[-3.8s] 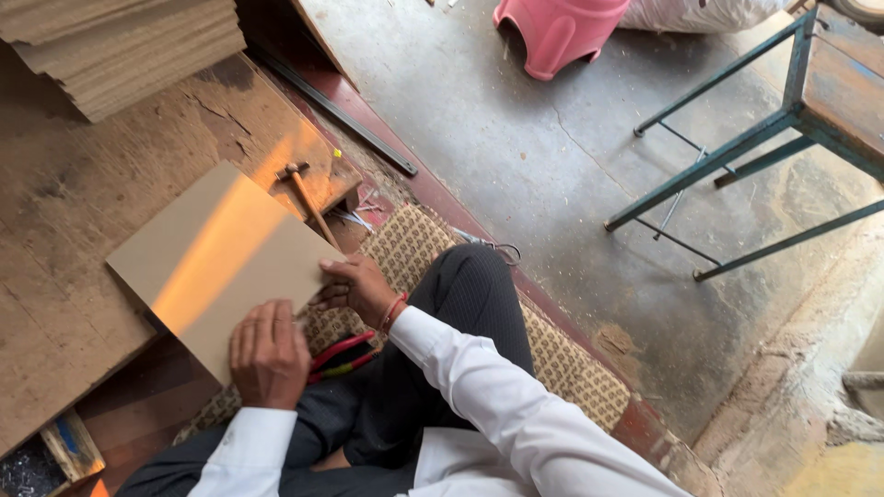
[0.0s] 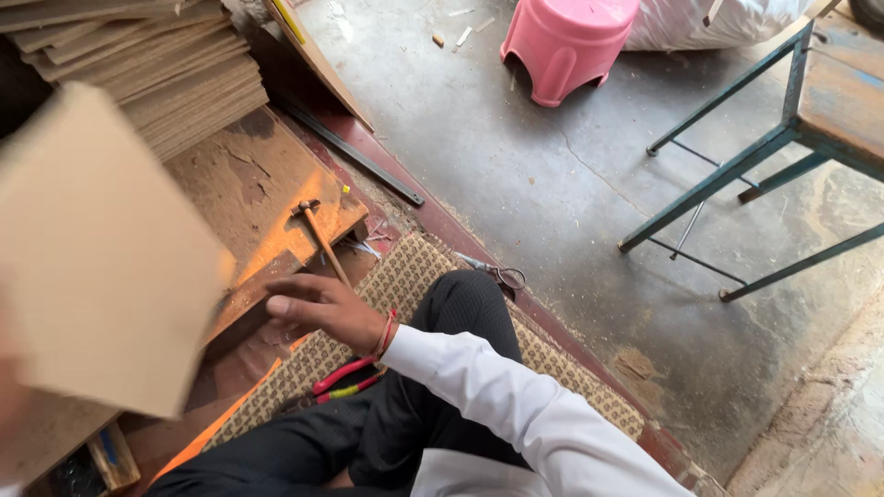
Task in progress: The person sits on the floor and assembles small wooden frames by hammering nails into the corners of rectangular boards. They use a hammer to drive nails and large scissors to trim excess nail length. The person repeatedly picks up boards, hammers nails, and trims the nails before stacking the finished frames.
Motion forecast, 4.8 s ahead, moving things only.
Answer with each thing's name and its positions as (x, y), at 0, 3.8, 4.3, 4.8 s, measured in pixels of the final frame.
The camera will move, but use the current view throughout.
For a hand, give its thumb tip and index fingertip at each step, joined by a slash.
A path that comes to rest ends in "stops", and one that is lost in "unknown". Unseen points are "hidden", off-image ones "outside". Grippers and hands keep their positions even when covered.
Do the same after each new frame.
rectangular brown board: (104, 255) (180, 279) stops
large metal scissors: (492, 271) (249, 307) (235, 299) (219, 289)
left hand: (66, 277)/(46, 255) (84, 231)/(104, 217) (116, 223)/(83, 190) (141, 228)/(115, 200)
right hand: (279, 302)/(269, 285) (290, 348)/(301, 271) (273, 342)/(299, 269) (255, 325)/(279, 255)

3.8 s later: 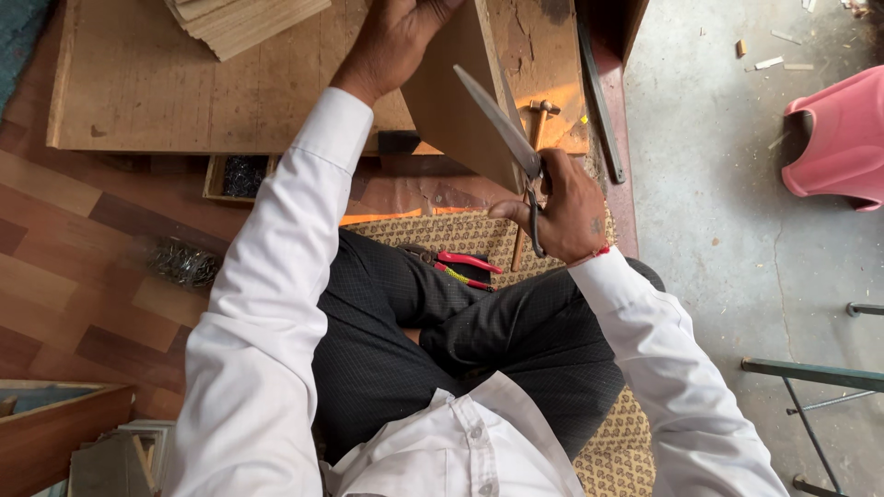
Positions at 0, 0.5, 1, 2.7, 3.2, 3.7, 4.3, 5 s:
rectangular brown board: (463, 97) (466, 90) (471, 93) hidden (428, 181) (436, 202) (468, 204) (604, 141)
large metal scissors: (528, 163) (534, 149) (537, 130) (549, 268) (542, 272) (571, 227) (567, 216) (682, 191)
left hand: (453, 1)/(457, 1) (477, 13)/outside (491, 32)/outside unknown
right hand: (490, 218)/(538, 166) (485, 203)/(544, 163) (489, 179)/(545, 138) (523, 300)/(539, 305) (515, 298)/(541, 313) (523, 279)/(551, 243) (517, 256)/(536, 226) (649, 172)/(634, 158)

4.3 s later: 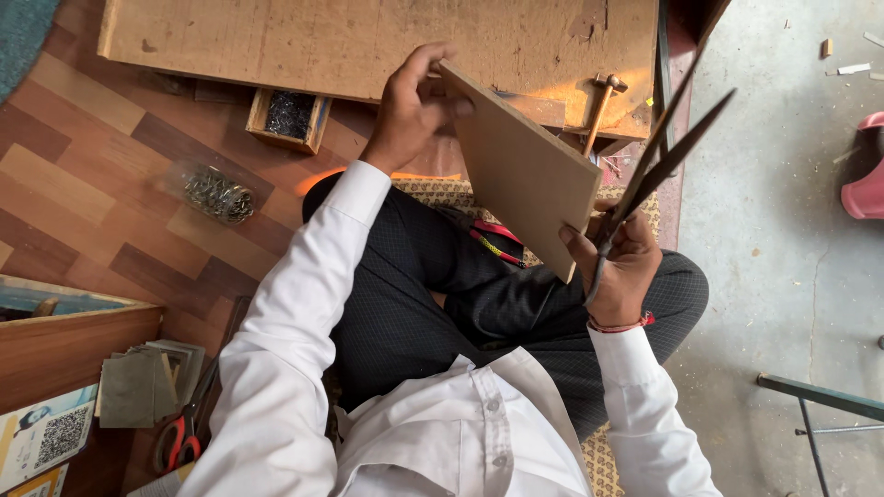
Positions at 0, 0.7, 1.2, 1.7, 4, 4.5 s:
rectangular brown board: (522, 173) (683, 125) (567, 280) (604, 165) hidden (463, 123)
large metal scissors: (628, 200) (748, 192) (613, 150) (659, 210) (547, 244) (543, 228)
left hand: (464, 110)/(453, 64) (587, 217)/(588, 184) (652, 173)/(680, 60) (599, 242)/(546, 190) unknown
right hand: (567, 234)/(593, 206) (717, 167)/(702, 150) (570, 201)/(556, 202) (637, 185)/(621, 185) (530, 274)/(564, 256) (520, 263)/(556, 231)

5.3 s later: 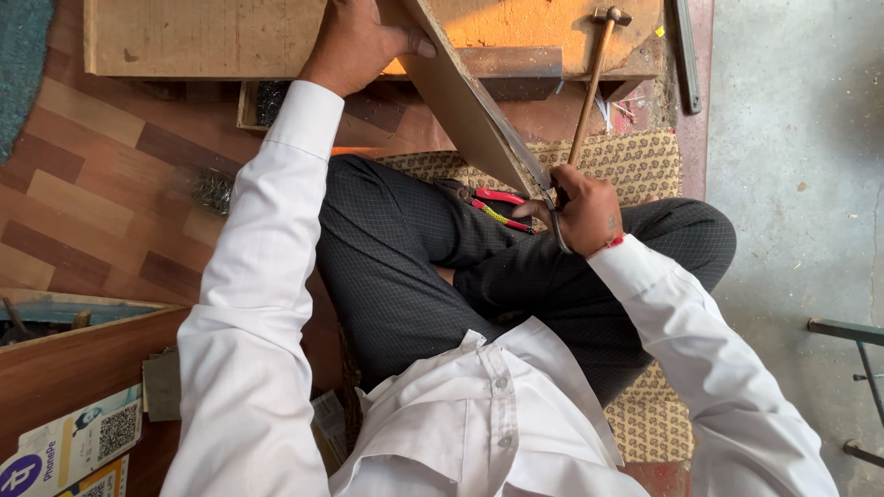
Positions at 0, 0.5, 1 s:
rectangular brown board: (463, 104) (468, 98) (477, 89)
large metal scissors: (539, 179) (525, 158) (526, 124)
left hand: (429, 48)/outside (442, 55)/outside (457, 46)/outside
right hand: (513, 216)/(551, 178) (494, 198)/(539, 157) (493, 191)/(544, 119)

